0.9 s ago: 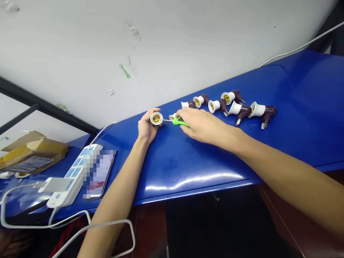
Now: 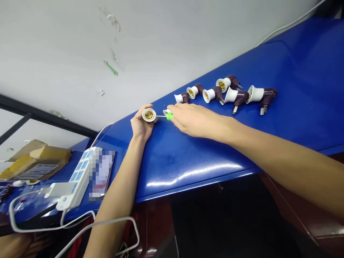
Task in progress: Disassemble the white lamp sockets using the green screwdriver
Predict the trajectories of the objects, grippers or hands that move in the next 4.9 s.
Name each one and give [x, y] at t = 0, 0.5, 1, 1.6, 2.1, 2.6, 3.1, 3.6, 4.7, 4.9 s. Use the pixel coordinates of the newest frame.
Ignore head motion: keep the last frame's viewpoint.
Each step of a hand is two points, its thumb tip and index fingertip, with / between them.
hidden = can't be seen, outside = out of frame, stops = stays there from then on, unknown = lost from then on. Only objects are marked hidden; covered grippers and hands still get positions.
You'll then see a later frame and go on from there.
right hand: [177, 119]/[172, 119] [178, 119]/[172, 118] [175, 116]/[172, 117] [175, 118]/[172, 117] [176, 119]/[170, 116] [177, 119]/[172, 115] [178, 118]/[173, 117] [178, 117]/[173, 116] [176, 116]/[171, 112] [176, 116]/[171, 112]

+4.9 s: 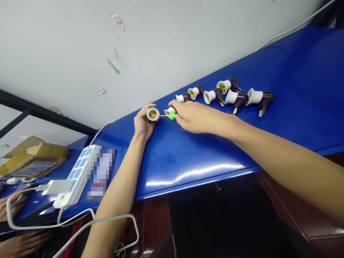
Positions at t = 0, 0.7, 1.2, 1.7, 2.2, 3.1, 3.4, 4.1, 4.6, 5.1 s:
white and purple lamp socket: [153, 115] [154, 114] [155, 117] [160, 118] [159, 116] [151, 115] [152, 116] [153, 114] [157, 115] [158, 117]
green-handled screwdriver: [172, 115] [173, 117] [178, 118] [185, 121] [182, 119] [175, 117] [175, 117] [177, 116] [181, 119] [183, 120]
left hand: [150, 103]/[154, 107] [151, 105]/[156, 107] [153, 107]/[158, 109] [156, 108]/[161, 111] [155, 106]/[161, 109] [149, 109]/[154, 107] [151, 110]/[155, 108] [151, 105]/[155, 107] [152, 105]/[159, 109] [153, 107]/[160, 111]
right hand: [178, 116]/[172, 112] [177, 118]/[172, 114] [180, 120]/[176, 114] [183, 127]/[177, 114] [179, 123]/[174, 111] [173, 119]/[168, 111] [174, 119]/[168, 111] [180, 120]/[173, 111] [179, 124]/[177, 113] [183, 124]/[179, 114]

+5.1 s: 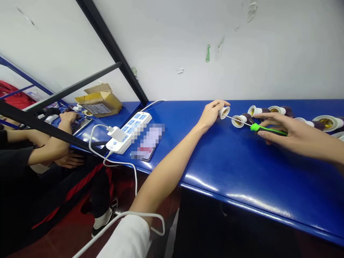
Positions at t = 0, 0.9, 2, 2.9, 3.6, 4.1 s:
white and purple lamp socket: [224, 113] [212, 105] [217, 105] [220, 108] stops
green-handled screwdriver: [255, 128] [259, 120] [264, 112] [249, 117] [250, 119] [253, 118]
left hand: [227, 101]/[230, 107] [212, 99]/[218, 97] [219, 98]/[223, 98] [224, 99]/[227, 102] [227, 101]/[229, 102] [227, 101]/[229, 102]
right hand: [257, 131]/[251, 119] [261, 121]/[249, 121] [266, 115]/[261, 111] [257, 120]/[246, 116] [255, 126]/[246, 117] [265, 125]/[253, 118]

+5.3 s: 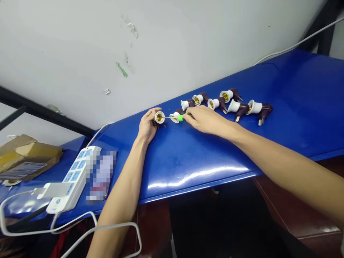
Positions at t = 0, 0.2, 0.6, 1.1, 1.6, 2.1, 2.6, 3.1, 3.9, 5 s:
right hand: [184, 116]/[188, 123] [185, 120]/[186, 120] [187, 120]/[185, 119] [188, 119]/[187, 122] [189, 120]/[185, 118] [189, 119]/[187, 120] [187, 119]/[187, 117] [188, 117]/[189, 120] [186, 120]/[187, 119] [187, 122]/[183, 116]

